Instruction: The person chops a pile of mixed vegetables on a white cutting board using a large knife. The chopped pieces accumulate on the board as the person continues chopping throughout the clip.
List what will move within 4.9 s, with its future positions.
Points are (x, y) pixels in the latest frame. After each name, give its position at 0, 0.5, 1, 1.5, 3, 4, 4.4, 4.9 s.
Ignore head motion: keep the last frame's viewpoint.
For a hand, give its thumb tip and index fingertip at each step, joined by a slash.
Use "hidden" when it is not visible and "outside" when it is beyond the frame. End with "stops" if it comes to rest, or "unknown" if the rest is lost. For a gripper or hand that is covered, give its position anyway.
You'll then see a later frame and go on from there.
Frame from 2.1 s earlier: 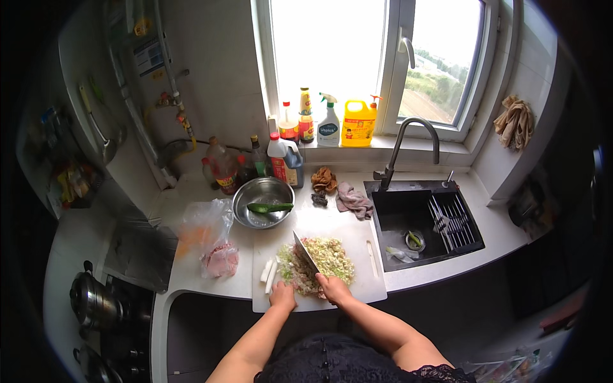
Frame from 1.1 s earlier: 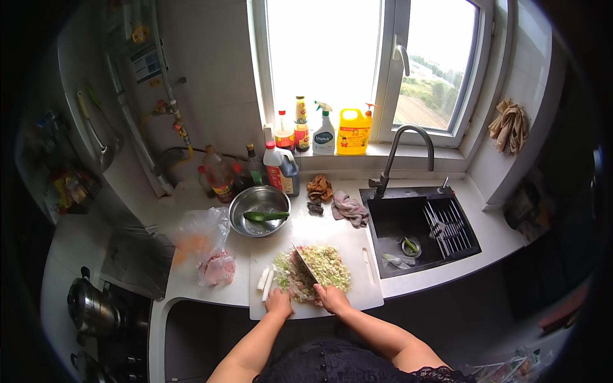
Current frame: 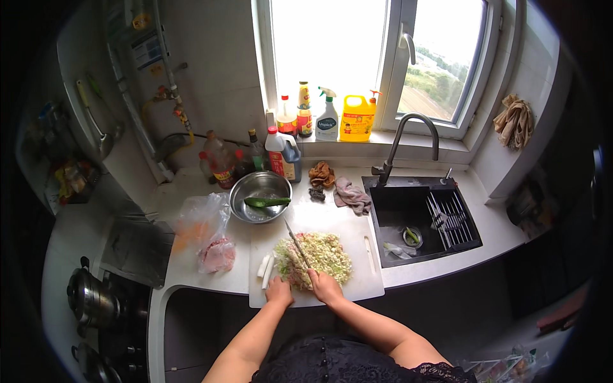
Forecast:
large steel cleaver with wooden handle: (298, 246) (312, 248) (318, 236) (326, 241) (297, 247) (297, 244) (311, 249) (316, 240)
right hand: (311, 269)/(317, 282) (322, 266)/(327, 277) (328, 261)/(334, 271) (334, 260)/(340, 272) (308, 271)/(315, 281) (308, 269)/(314, 283) (320, 268)/(326, 280) (326, 264)/(331, 276)

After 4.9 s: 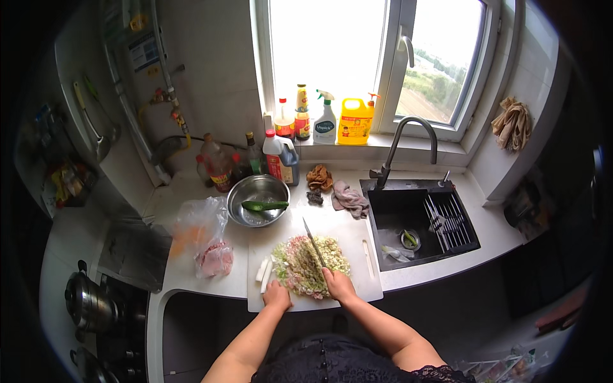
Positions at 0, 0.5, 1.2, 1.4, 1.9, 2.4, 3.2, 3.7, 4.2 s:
large steel cleaver with wooden handle: (314, 245) (308, 253) (300, 257) (296, 250) (296, 257) (303, 246) (320, 252) (313, 245) (304, 251)
right hand: (324, 269)/(330, 280) (317, 272)/(324, 285) (310, 273)/(318, 285) (307, 272)/(315, 284) (306, 276)/(314, 288) (312, 270)/(318, 280) (328, 271)/(334, 282) (323, 270)/(330, 282) (315, 270)/(323, 283)

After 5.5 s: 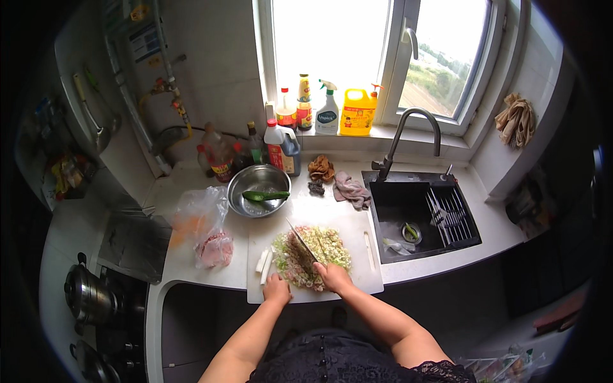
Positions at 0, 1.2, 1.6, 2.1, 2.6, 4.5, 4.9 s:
large steel cleaver with wooden handle: (303, 246) (313, 245) (320, 242) (324, 239) (308, 237) (309, 237) (306, 241)
right hand: (315, 264)/(325, 274) (322, 263)/(329, 275) (330, 260)/(334, 272) (332, 261)/(337, 272) (321, 259)/(328, 273) stops

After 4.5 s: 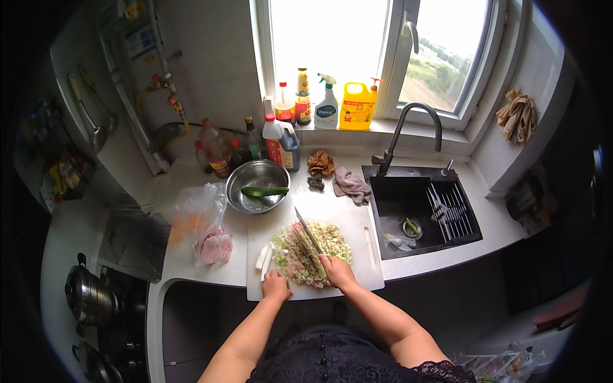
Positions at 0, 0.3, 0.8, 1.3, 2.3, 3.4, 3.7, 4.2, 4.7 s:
large steel cleaver with wooden handle: (308, 233) (305, 237) (303, 249) (317, 230) (360, 258) (316, 242) (307, 240) (298, 237) (303, 243)
right hand: (320, 256)/(328, 268) (319, 259)/(326, 271) (315, 266)/(323, 278) (330, 256)/(335, 272) (355, 287)/(359, 293) (324, 276)/(334, 274) (326, 261)/(337, 267) (325, 252)/(331, 266) (324, 253)/(333, 267)

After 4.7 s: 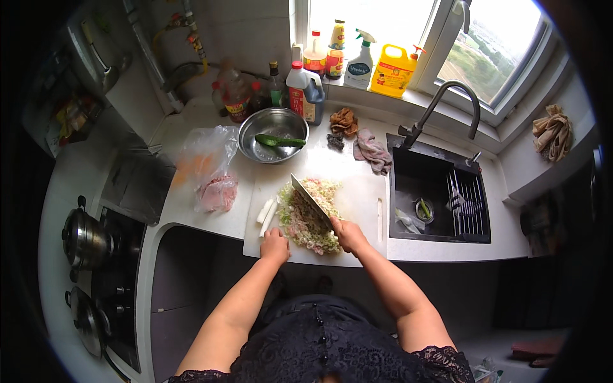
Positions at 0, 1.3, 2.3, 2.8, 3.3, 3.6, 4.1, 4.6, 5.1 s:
large steel cleaver with wooden handle: (311, 202) (291, 193) (298, 196) (308, 203) (305, 194) (309, 190) (316, 203) (317, 205) (311, 195)
left hand: (289, 254)/(287, 250) (290, 255)/(287, 250) (290, 255)/(286, 251) (322, 229)/(319, 245) (311, 227)/(314, 232) (294, 220)/(296, 231) (295, 225)/(290, 237) (297, 226)/(291, 239) (287, 222)/(285, 238)
right hand: (332, 218)/(338, 234) (307, 215)/(310, 233) (314, 217)/(318, 237) (326, 222)/(325, 236) (346, 236)/(346, 235) (354, 234)/(354, 235) (354, 232)/(354, 233) (357, 236)/(357, 239) (358, 242)/(362, 242)

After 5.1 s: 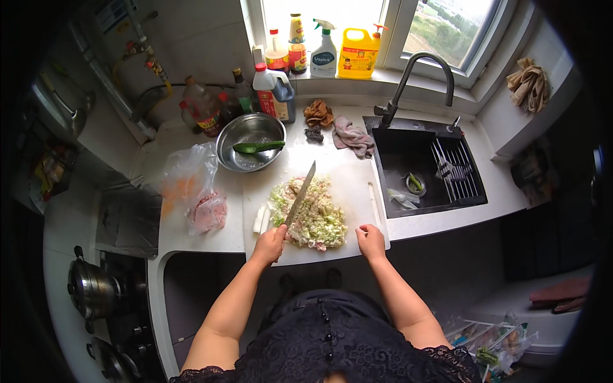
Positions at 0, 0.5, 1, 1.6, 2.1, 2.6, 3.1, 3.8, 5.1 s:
large steel cleaver with wooden handle: (301, 194) (289, 198) (299, 202) (309, 204) (298, 199) (286, 198) (285, 202) (297, 197) (325, 209)
left hand: (283, 226)/(284, 242) (275, 225)/(275, 240) (282, 227)/(281, 243) (290, 231)/(288, 245) (281, 230)/(280, 246) (272, 226)/(273, 242) (271, 228)/(272, 243) (280, 226)/(281, 242) (304, 240)/(300, 253)

